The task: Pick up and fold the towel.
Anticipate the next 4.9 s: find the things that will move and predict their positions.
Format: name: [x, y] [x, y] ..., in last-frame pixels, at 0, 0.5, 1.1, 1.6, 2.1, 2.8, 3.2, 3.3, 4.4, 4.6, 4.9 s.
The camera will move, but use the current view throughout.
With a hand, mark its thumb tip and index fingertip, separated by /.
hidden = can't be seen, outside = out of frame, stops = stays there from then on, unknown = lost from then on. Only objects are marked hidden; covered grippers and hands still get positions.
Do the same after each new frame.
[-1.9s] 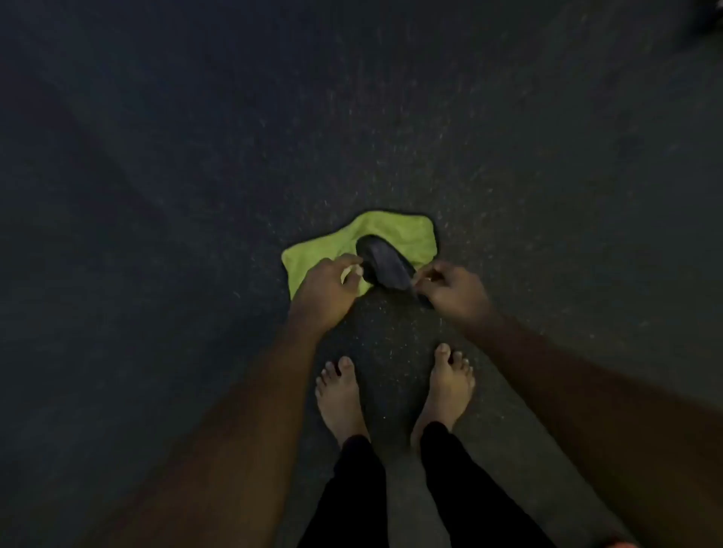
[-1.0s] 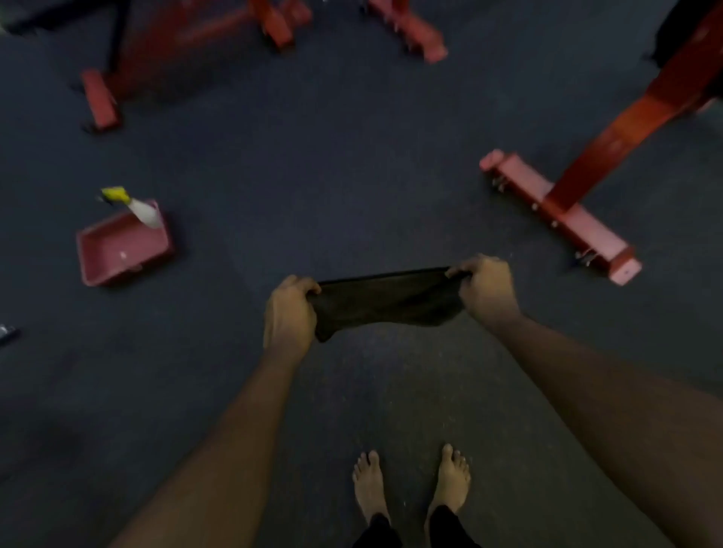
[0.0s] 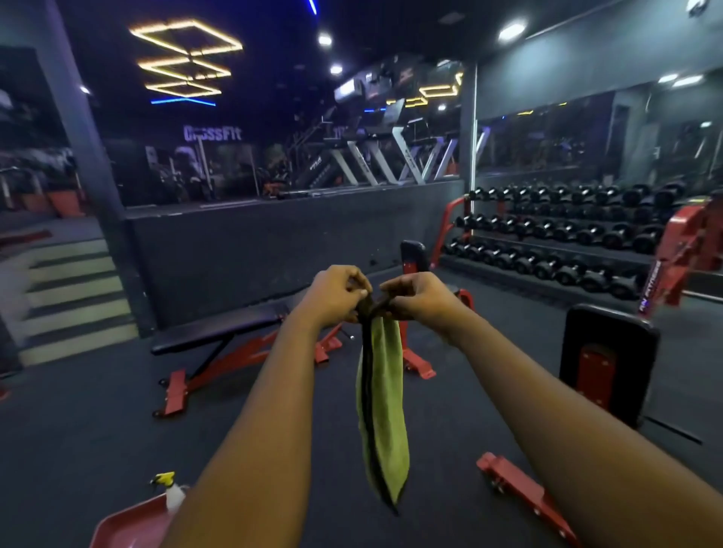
yellow-green towel with black trim: [383, 404] [381, 395] [380, 375] [377, 352] [355, 318] [351, 359] [372, 356] [374, 353] [249, 296] [233, 292] [205, 278]
left hand: [360, 292]/[368, 292] [355, 291]/[360, 273] [362, 299]/[360, 280] [315, 229]/[323, 230] [247, 245]/[239, 250] [255, 283]/[239, 291] [345, 288]/[353, 296] [333, 303]/[351, 299] [217, 287]/[216, 284] [205, 274]/[209, 267] [200, 259]/[203, 252]
right hand: [393, 304]/[381, 294] [381, 313]/[397, 309] [368, 285]/[376, 266] [412, 366]/[410, 365] [453, 306]/[456, 320] [414, 296]/[432, 309] [358, 292]/[362, 301] [353, 298]/[361, 302] [273, 274]/[273, 273] [260, 280]/[259, 275] [213, 272]/[211, 269]

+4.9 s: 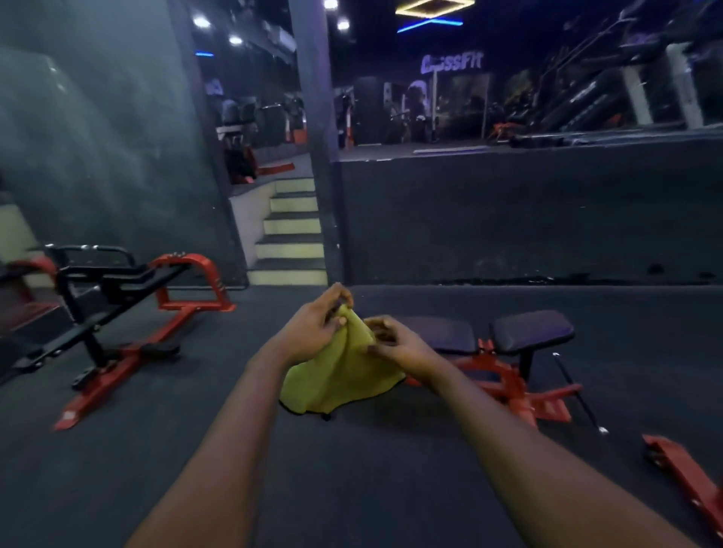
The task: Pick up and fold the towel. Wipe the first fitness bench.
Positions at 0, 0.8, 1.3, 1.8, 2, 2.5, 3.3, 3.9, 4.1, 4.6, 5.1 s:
yellow-green towel with black trim: [341, 367] [321, 307] [329, 319] [345, 316] [333, 320] [335, 319] [330, 330] [329, 332] [347, 332] [333, 329] [358, 320]
left hand: [341, 317]/[349, 304] [309, 294]/[303, 295] [320, 314]/[320, 314] [313, 309]/[317, 312] [310, 305]/[315, 313] [306, 304]/[312, 315] [310, 306]/[319, 315] [318, 297]/[325, 309] [326, 300]/[332, 310] stops
right hand: [365, 349]/[366, 332] [332, 296]/[336, 299] [337, 316]/[342, 312] [329, 308]/[338, 307] [313, 319]/[319, 317] [317, 315]/[323, 312] [310, 333]/[314, 326] [310, 333]/[317, 324] [336, 329]/[346, 324] [319, 324]/[328, 319] [347, 310]/[356, 309]

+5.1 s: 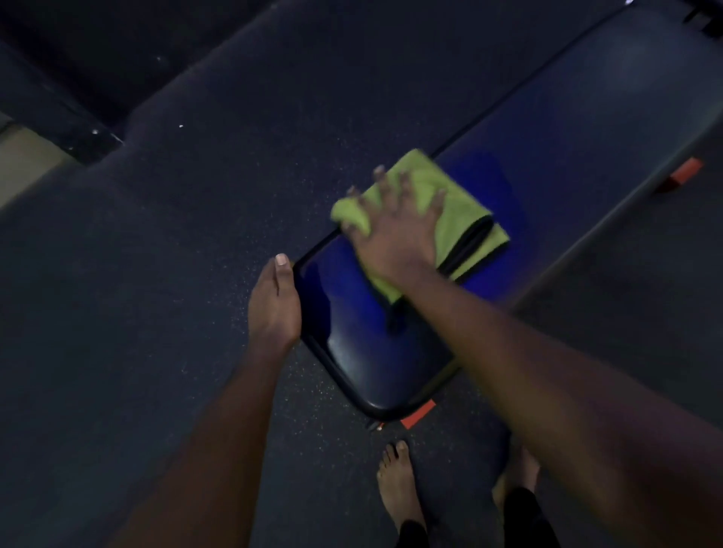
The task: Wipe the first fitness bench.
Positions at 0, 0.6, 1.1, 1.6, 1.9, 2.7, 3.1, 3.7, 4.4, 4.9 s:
yellow-green towel with black trim: [420, 226] [508, 177] [565, 227] [522, 213] [623, 165] [648, 128] [570, 130] [647, 72] [662, 38] outside
left hand: [278, 256]/[298, 268] [328, 208]/[331, 226] [375, 173]/[368, 199] [396, 155]/[381, 185] [432, 132]/[409, 163] [457, 102]/[433, 145] [454, 106]/[432, 148] [485, 81]/[465, 122] [529, 49]/[495, 100] [533, 54]/[490, 107]
right hand: [351, 223]/[359, 191] [442, 148]/[459, 124] [497, 218]/[515, 180] [455, 218]/[459, 179] [555, 136]/[572, 110] [580, 102]/[593, 77] [505, 133]/[498, 111] [584, 38]/[599, 17] [607, 1]/outside [675, 34]/[691, 35]

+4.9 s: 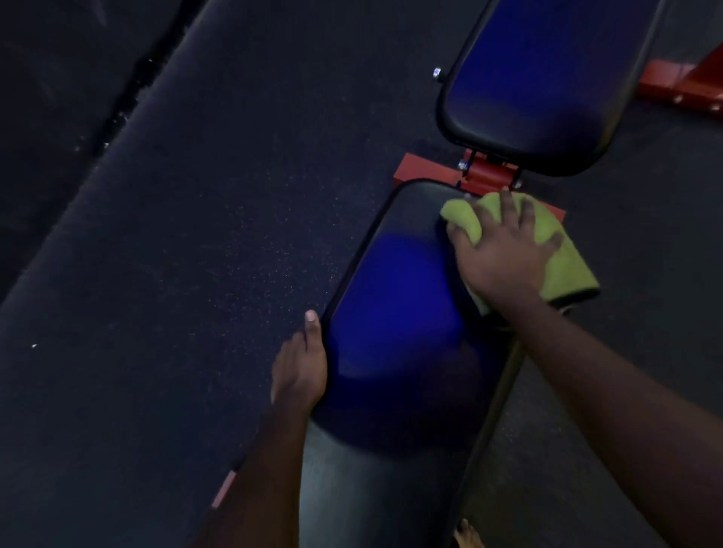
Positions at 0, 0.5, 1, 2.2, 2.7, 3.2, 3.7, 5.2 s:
yellow-green towel with black trim: [520, 254] [497, 282] [522, 313] [441, 196] [408, 207] [326, 342] [279, 431] outside
left hand: [310, 312]/[309, 329] [311, 309]/[311, 329] [334, 266]/[330, 288] [331, 271]/[339, 304] [292, 339]/[308, 371] [237, 440]/[259, 456] outside/[195, 546] outside
right hand: [454, 225]/[475, 202] [429, 282]/[439, 242] [498, 282]/[549, 259] [375, 189]/[398, 191] [359, 237]/[364, 217] [270, 401]/[284, 373] [216, 502]/[236, 460] outside

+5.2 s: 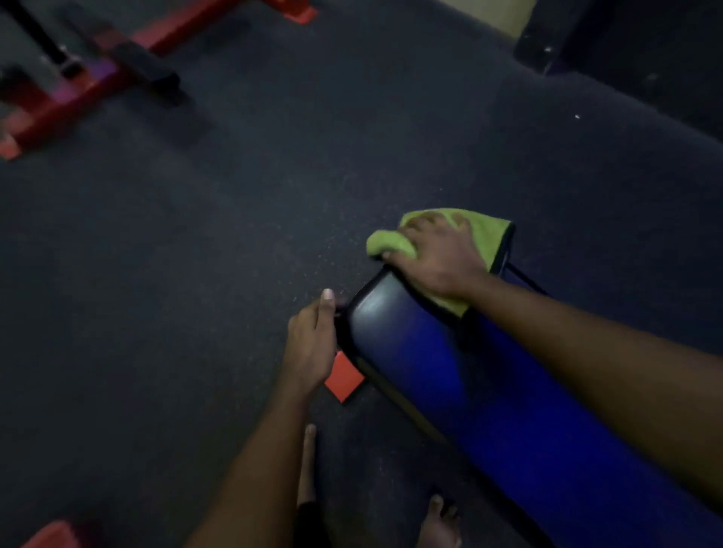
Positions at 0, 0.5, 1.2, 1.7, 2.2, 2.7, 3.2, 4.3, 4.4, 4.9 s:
yellow-green towel with black trim: [450, 254] [379, 333] [437, 390] outside outside outside outside outside outside outside
left hand: [327, 289]/[350, 304] [244, 349]/[273, 363] [334, 297]/[339, 319] [447, 376]/[456, 348] [621, 464]/[626, 435] outside outside outside outside outside
right hand: [389, 252]/[403, 239] [328, 380]/[332, 332] [364, 365]/[370, 311] [481, 483]/[551, 480] outside outside outside outside outside outside

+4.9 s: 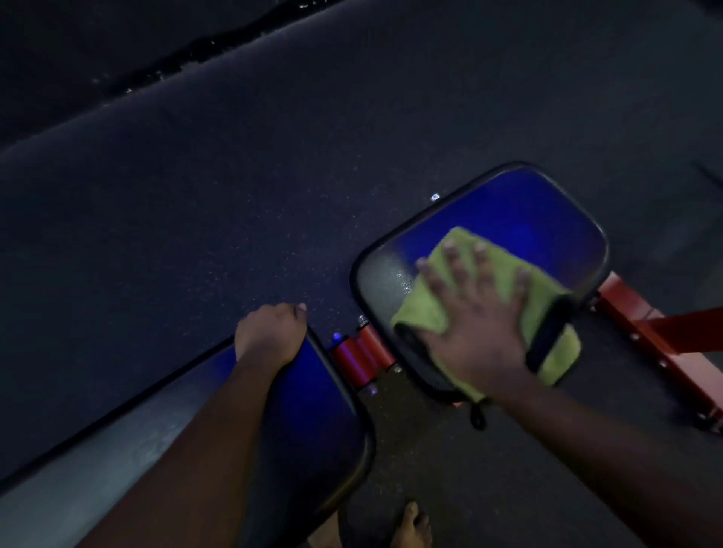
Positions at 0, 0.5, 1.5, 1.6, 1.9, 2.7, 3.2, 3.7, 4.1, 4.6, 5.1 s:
yellow-green towel with black trim: [488, 316] [469, 336] [555, 286] [569, 258] [536, 281] [455, 329] [490, 242] [477, 363] [486, 359] [496, 349] [560, 280]
left hand: [298, 301]/[289, 328] [300, 305]/[292, 305] [356, 275]/[353, 274] [356, 277]/[349, 266] [355, 280]/[350, 264] [303, 308]/[307, 311] [307, 311]/[308, 318] [328, 291]/[329, 283] [391, 255]/[375, 234] [402, 244]/[378, 240] [405, 242]/[380, 249]
right hand: [414, 320]/[429, 262] [387, 356]/[390, 295] [499, 251]/[523, 201] [522, 201]/[558, 163] [470, 270]/[512, 207] [390, 347]/[395, 284] [425, 205]/[458, 162] [428, 347]/[484, 296] [512, 323]/[542, 337] [527, 312]/[558, 328] [590, 223]/[615, 249]

